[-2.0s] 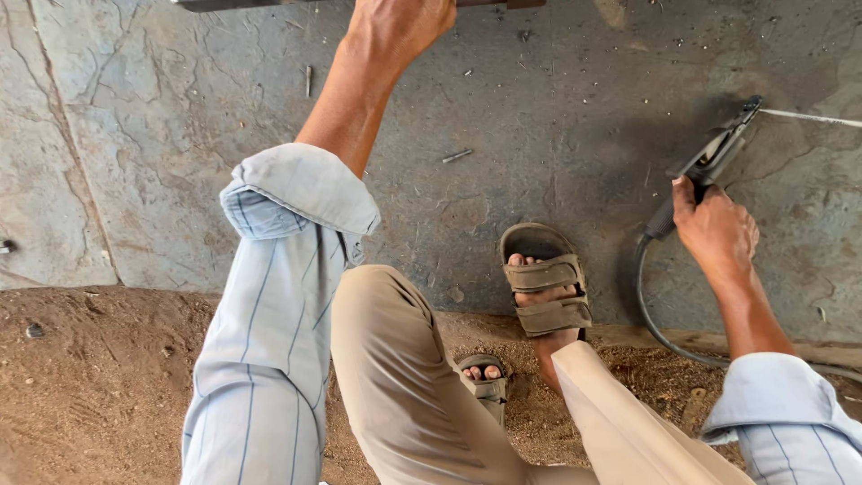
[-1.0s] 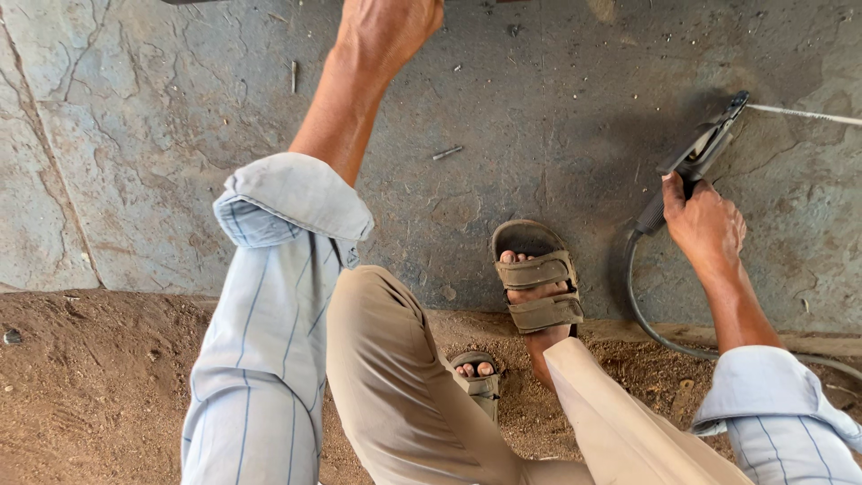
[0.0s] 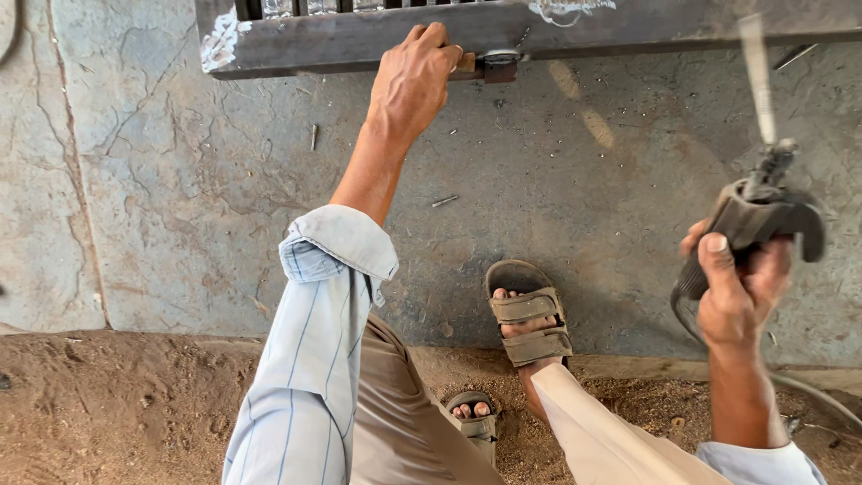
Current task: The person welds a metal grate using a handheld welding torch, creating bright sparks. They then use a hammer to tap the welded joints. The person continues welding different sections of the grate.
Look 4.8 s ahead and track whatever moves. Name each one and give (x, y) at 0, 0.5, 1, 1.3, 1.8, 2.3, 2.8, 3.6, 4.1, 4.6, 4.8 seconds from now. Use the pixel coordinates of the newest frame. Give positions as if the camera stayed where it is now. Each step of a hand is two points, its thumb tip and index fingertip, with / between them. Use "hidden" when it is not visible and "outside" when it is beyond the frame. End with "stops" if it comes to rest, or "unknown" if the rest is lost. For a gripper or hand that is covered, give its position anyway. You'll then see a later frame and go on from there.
black welding electrode holder: (743, 222) (646, 225) (636, 218) (635, 213) (603, 198) (605, 181) (599, 184) (586, 201) (572, 192) stops
left hand: (447, 63)/(455, 57) (446, 60)/(453, 57) (436, 70)/(453, 59) (434, 68)/(451, 56) (435, 68)/(450, 54) (434, 73)/(448, 54) (434, 73)/(449, 55) (439, 69)/(451, 63) (434, 73)/(450, 60) (429, 68)/(443, 68) (427, 73)/(442, 72)
right hand: (719, 238)/(729, 215) (617, 233)/(617, 216) (601, 228)/(613, 210) (601, 222)/(612, 204) (570, 206)/(588, 195) (592, 175)/(577, 192) (599, 179)/(576, 200) (556, 202)/(555, 209) (544, 193)/(548, 204) stops

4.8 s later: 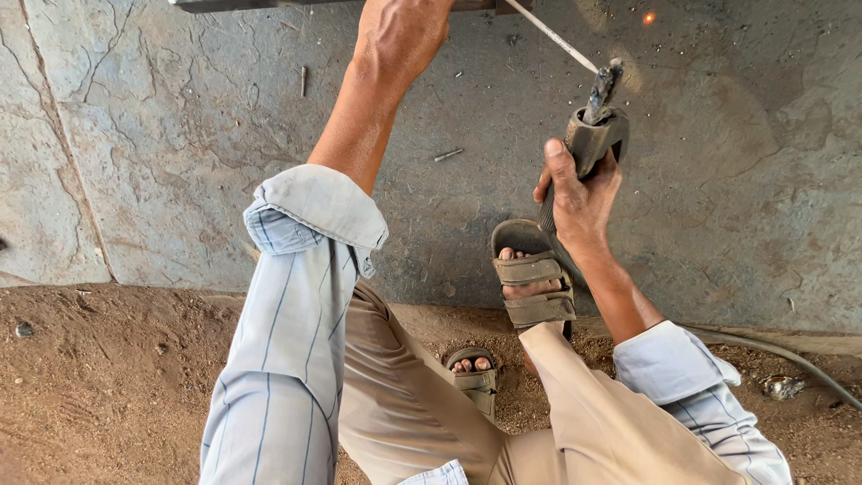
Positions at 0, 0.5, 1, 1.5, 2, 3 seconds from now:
black welding electrode holder: (587, 141) (577, 137) (574, 136) (569, 139) (578, 142) (570, 137)
right hand: (555, 146)/(561, 153) (541, 143)/(550, 147) (538, 146)/(550, 141) (534, 150)/(546, 147) (541, 147)/(554, 145) (537, 146)/(549, 139)

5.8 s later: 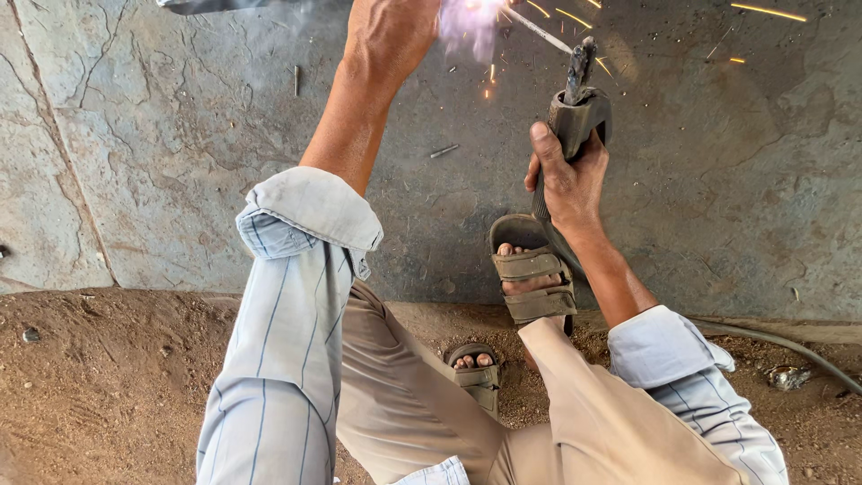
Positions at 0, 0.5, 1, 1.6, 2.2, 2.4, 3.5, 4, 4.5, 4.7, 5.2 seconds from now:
black welding electrode holder: (572, 123) (568, 125) (613, 152) (697, 180) (576, 200) (478, 162) (459, 121) (444, 123) (441, 113) stops
right hand: (538, 130)/(543, 137) (532, 131)/(541, 133) (571, 156)/(581, 147) (655, 176)/(657, 176) (540, 241)/(590, 198) (455, 208)/(506, 163) (429, 157)/(484, 121) (417, 162)/(472, 133) (415, 150)/(469, 120) (412, 149)/(465, 121) (410, 149)/(460, 109)

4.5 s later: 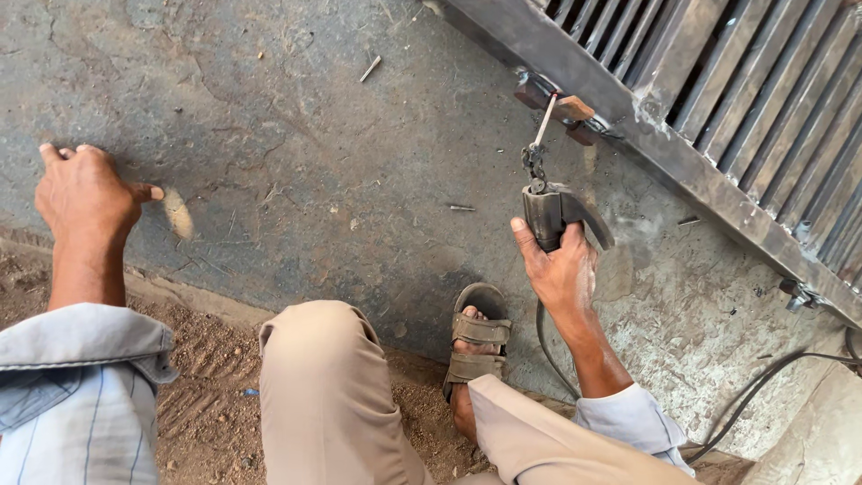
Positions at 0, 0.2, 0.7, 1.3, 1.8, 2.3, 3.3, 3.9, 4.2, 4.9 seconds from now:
black welding electrode holder: (547, 214) (547, 214) (541, 213) (541, 211) (544, 213) (548, 214) (543, 212) (542, 211) (544, 213) (535, 236)
left hand: (162, 196)/(98, 176) (163, 200)/(105, 177) (159, 201)/(103, 188) (156, 197)/(100, 186) (154, 196)/(98, 188) (153, 196)/(95, 191) (152, 198)/(95, 196) (148, 199)/(94, 195) (148, 203)/(92, 199) (141, 198)/(81, 191)
right hand: (515, 224)/(547, 226) (516, 223)/(546, 225) (512, 222)/(545, 217) (510, 221)/(540, 221) (513, 221)/(540, 228) (514, 219)/(543, 222) (512, 220)/(538, 224) (510, 219)/(538, 221) (512, 220)/(539, 220) (505, 252)/(530, 226)

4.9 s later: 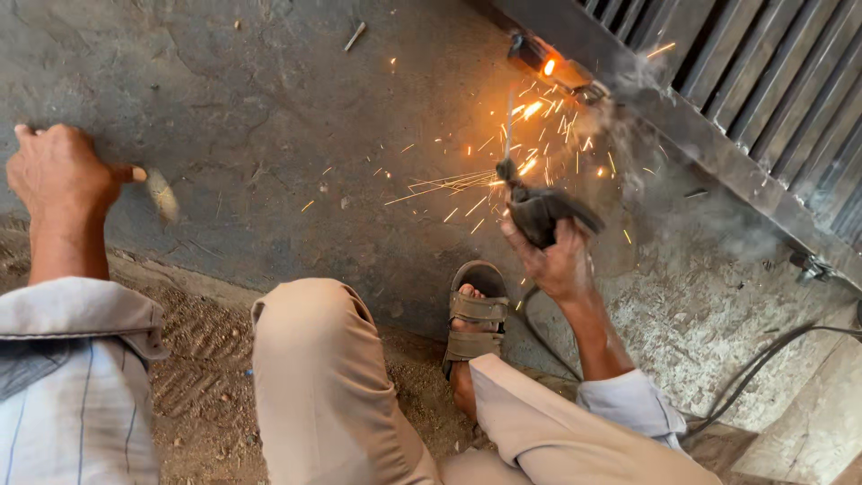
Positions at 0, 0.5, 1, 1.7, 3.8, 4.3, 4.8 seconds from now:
black welding electrode holder: (536, 214) (615, 283) (613, 301) hidden (636, 318) stops
left hand: (144, 177)/(84, 170) (133, 162)/(67, 148) (108, 138)/(37, 99) (105, 144)/(18, 89) (458, 219)/(449, 213) (447, 175)/(440, 164) (451, 177)/(446, 160)
right hand: (508, 234)/(535, 207) (588, 282)/(618, 288) (586, 262)/(590, 285) (649, 54)/(700, 14) unknown

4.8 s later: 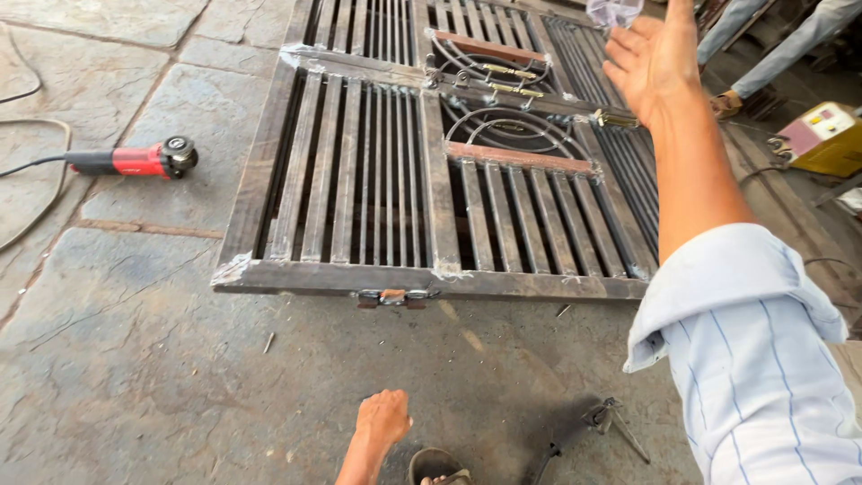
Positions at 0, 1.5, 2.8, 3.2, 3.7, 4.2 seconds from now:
small dark metal piece: hidden (346, 360) hidden hidden (413, 412) (458, 345)
left hand: (409, 418)/(399, 409) (349, 361)/(342, 361) (478, 375)/(464, 380) (449, 423)/(438, 422) (422, 405)/(406, 407) (462, 342)/(445, 322)
right hand: outside/(643, 21) (630, 155)/(618, 175) (406, 123)/(431, 121) (545, 92)/(557, 102) (806, 88)/(749, 110) unknown

